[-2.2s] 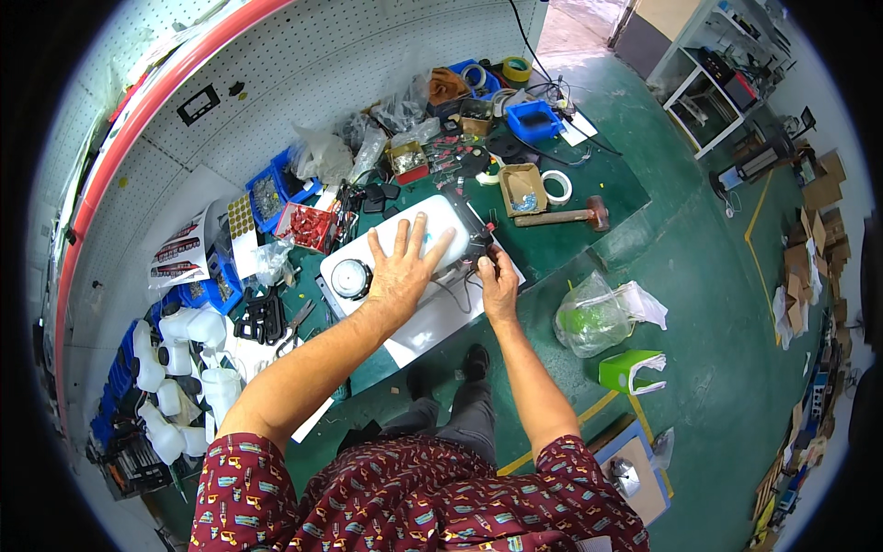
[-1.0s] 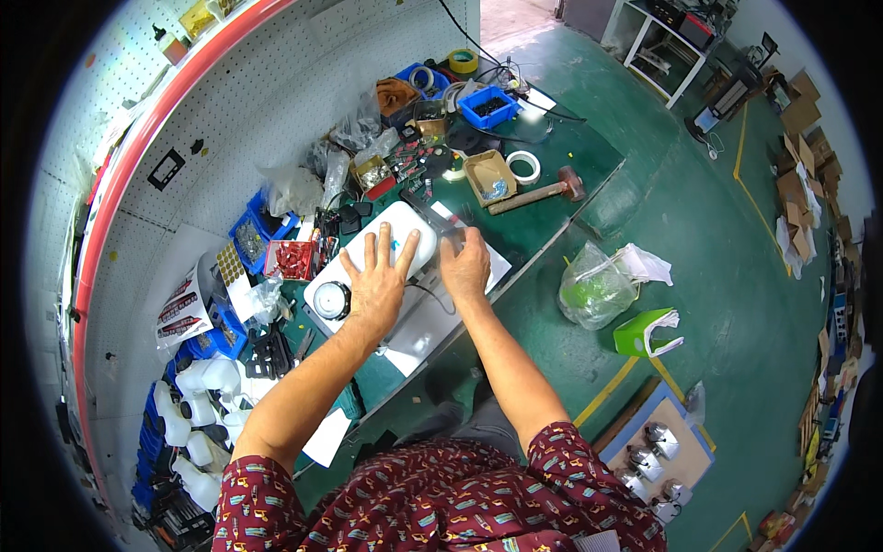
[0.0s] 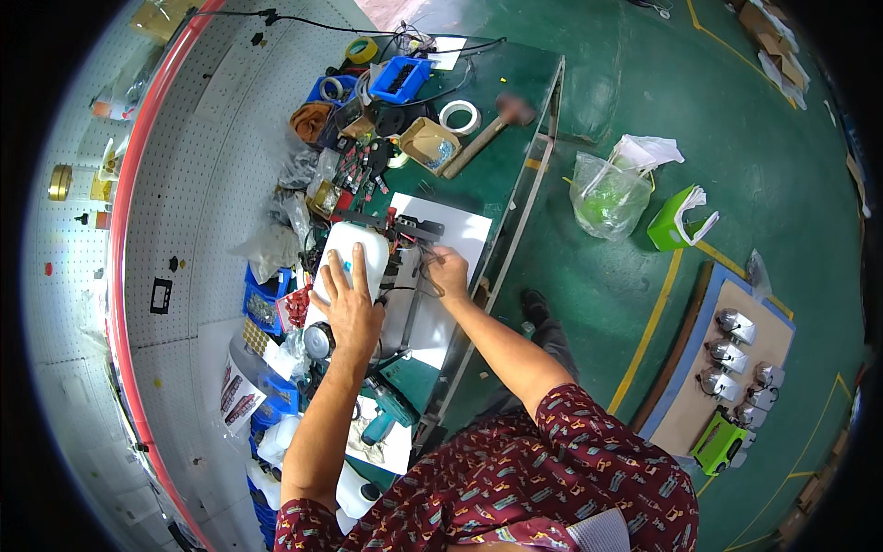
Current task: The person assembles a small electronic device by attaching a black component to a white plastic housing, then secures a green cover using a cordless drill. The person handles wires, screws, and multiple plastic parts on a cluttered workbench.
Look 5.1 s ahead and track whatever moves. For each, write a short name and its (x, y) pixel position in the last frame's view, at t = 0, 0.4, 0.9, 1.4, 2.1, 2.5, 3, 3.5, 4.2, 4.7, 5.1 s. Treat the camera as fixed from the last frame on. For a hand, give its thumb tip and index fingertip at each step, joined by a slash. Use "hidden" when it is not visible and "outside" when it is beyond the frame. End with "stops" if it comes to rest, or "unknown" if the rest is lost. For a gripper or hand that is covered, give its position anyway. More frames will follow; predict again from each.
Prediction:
thin device wires: (425, 257) (425, 251) (425, 264) (418, 266) (408, 272) (407, 271) (403, 269) (400, 273) (411, 263) stops
right hand: (427, 255)/(427, 249) (439, 256)/(435, 248) (438, 281)/(445, 269) (436, 264)/(438, 248) (418, 268)/(422, 249) (406, 276)/(418, 255) (399, 271)/(405, 270) (382, 297)/(391, 275) (411, 261)/(413, 264) (410, 255)/(423, 235) (433, 240)/(422, 242)

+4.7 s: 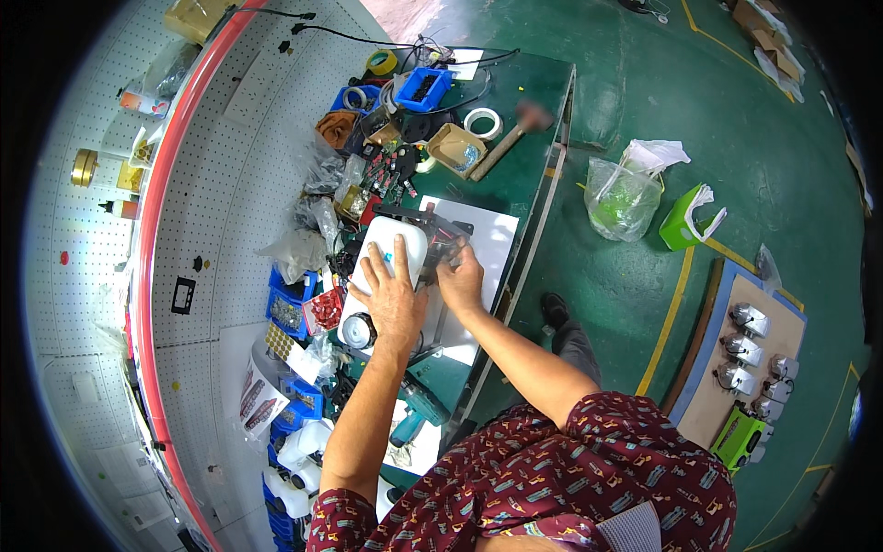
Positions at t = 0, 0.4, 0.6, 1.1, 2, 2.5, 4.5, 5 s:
thin device wires: (447, 254) (445, 260) (443, 261) (446, 257) (436, 257) (427, 252) hidden hidden
green cover with round hole: (618, 204) (618, 204) (618, 204) (618, 204) (618, 204) (618, 204) (622, 207) (656, 171)
white wrapping sheet: (650, 156) (650, 156) (650, 156) (650, 156) (650, 156) (650, 156) (650, 156) (674, 129)
right hand: (442, 254)/(453, 236) (463, 239)/(451, 243) (455, 250)/(450, 243) (453, 253)/(454, 252) (438, 256)/(439, 249) (422, 262)/(425, 264) (639, 195)/(639, 195) (677, 171)/(675, 174)

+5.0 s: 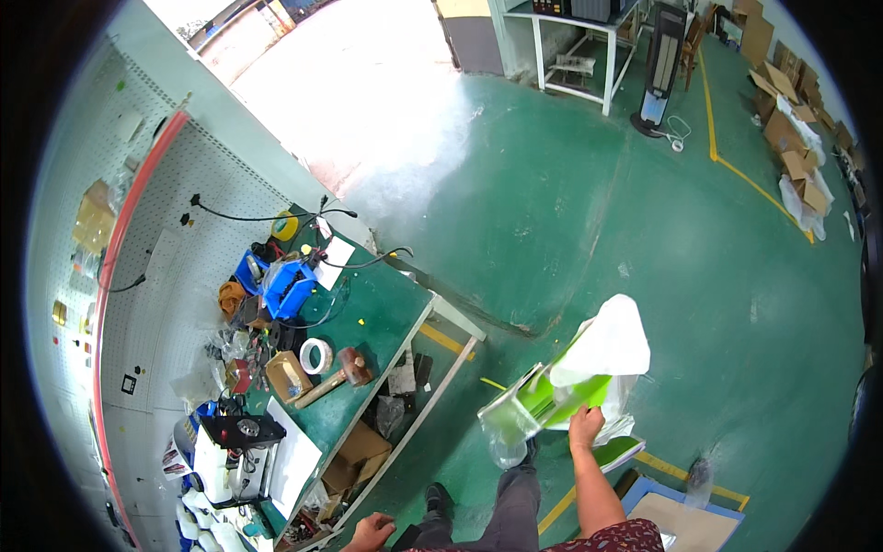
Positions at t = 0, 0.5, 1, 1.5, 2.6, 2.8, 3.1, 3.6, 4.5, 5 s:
green cover with round hole: (563, 391) (621, 428) outside outside outside (157, 505) (143, 439) (244, 444) (290, 453) (254, 459)
white wrapping sheet: (604, 345) (721, 324) (752, 457) (601, 501) (453, 469) stops
left hand: (391, 526)/(389, 521) (393, 502)/(396, 494) outside outside (211, 514)/(247, 512) (158, 481)/(184, 491) (148, 421)/(169, 424) (224, 425)/(238, 431) (269, 440)/(287, 446) (222, 450)/(225, 440)
right hand: (585, 401)/(581, 403) (648, 476)/(639, 471) outside outside outside outside/(211, 525) (157, 478)/(161, 452) (274, 478)/(279, 473) (305, 473)/(306, 470) (278, 456)/(285, 445)

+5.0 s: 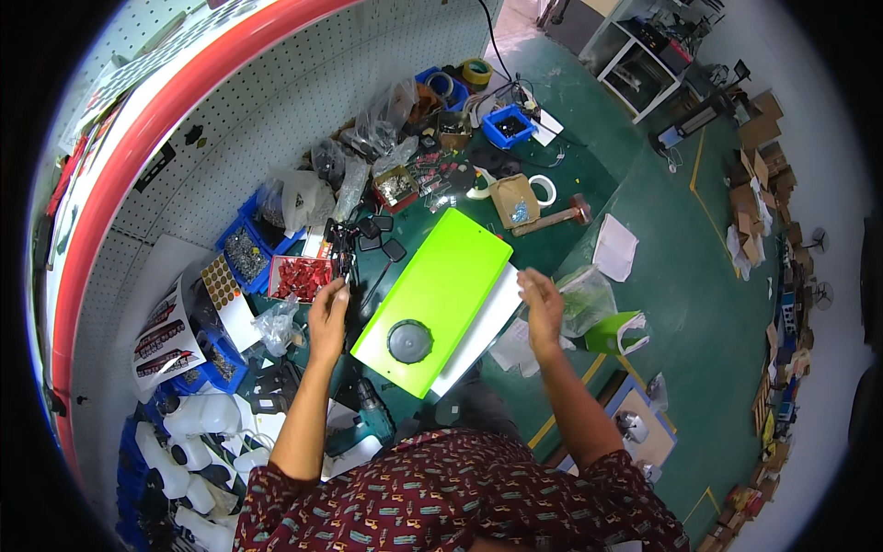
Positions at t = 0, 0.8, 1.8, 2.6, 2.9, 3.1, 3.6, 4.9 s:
teal cordless drill: (373, 411) (373, 411) (373, 411) (373, 411) (365, 428) (361, 423) (371, 417) (394, 494)
left hand: (349, 296)/(344, 281) (429, 356)/(394, 307) (427, 360)/(345, 372) (389, 420)/(352, 420) (405, 444)/(378, 441) (389, 445)/(365, 428) (364, 430)/(354, 408) (424, 497)/(407, 492)
right hand: (524, 282)/(523, 271) (474, 242)/(463, 242) (484, 242)/(456, 226) (513, 212)/(512, 205) (506, 210)/(508, 209) (508, 203)/(509, 202) (512, 196)/(516, 196) (442, 409)/(438, 405)

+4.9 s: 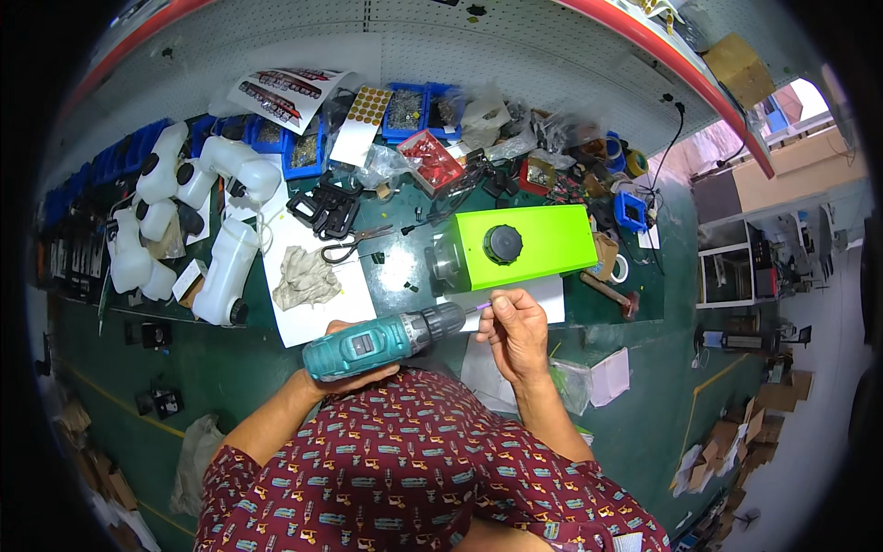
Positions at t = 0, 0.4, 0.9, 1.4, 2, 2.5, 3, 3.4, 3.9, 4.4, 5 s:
device with white tank and black cap: (483, 254) (483, 254) (482, 252) (490, 249) (491, 247) (497, 243) (494, 246) (487, 250) (496, 254) stops
green cover with round hole: (526, 246) (526, 246) (527, 245) (534, 245) (535, 244) (539, 241) (540, 245) (543, 243) (543, 241) (545, 247) (537, 248)
teal cordless drill: (373, 345) (367, 286) (349, 265) (364, 270) (372, 266) (380, 250) (386, 276) (382, 284) (377, 277) stops
small screw: (494, 302) (505, 268) (437, 238) (448, 254) (456, 255) hidden hidden hidden hidden hidden hidden
left hand: (398, 368)/(390, 351) (392, 324)/(396, 291) (367, 297)/(366, 275) (375, 301)/(371, 283) (382, 300)/(378, 280) (393, 276)/(394, 268) (368, 301)/(374, 267) (365, 295)/(375, 274) (473, 249)/(476, 254) (470, 232)/(475, 253) (466, 231)/(466, 255)
right hand: (500, 299)/(493, 297) (513, 268)/(504, 258) (489, 252)/(488, 233) (495, 255)/(496, 238) (496, 252)/(496, 237) (505, 249)/(508, 235) (510, 248)/(514, 234) (516, 249)/(519, 235) (515, 248)/(519, 234) (512, 248)/(514, 231) (501, 250)/(503, 233)

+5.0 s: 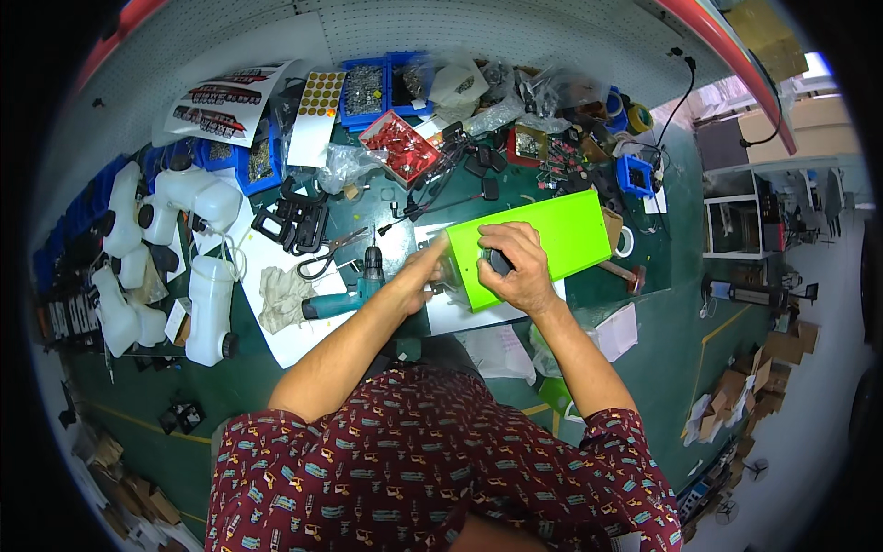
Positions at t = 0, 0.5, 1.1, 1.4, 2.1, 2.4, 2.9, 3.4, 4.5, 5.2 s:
teal cordless drill: (356, 290) (356, 290) (356, 290) (356, 290) (356, 290) (356, 290) (356, 290) (356, 290) (356, 290) (369, 264)
left hand: (446, 234)/(451, 253) (447, 241)/(449, 250) (449, 238)/(444, 238) (445, 239)/(453, 248) (454, 239)/(455, 257) (456, 243)/(457, 258) (458, 249)/(457, 257) (461, 251)/(461, 258) (450, 245)/(449, 248) (456, 244)/(455, 251)
right hand: (486, 262)/(487, 243) (487, 262)/(488, 243) (495, 256)/(495, 239) (498, 257)/(497, 240) (492, 256)/(493, 239) (486, 257)/(488, 241) (486, 255)/(483, 236) (496, 260)/(508, 237) (385, 320)/(379, 324) (322, 292)/(331, 298)

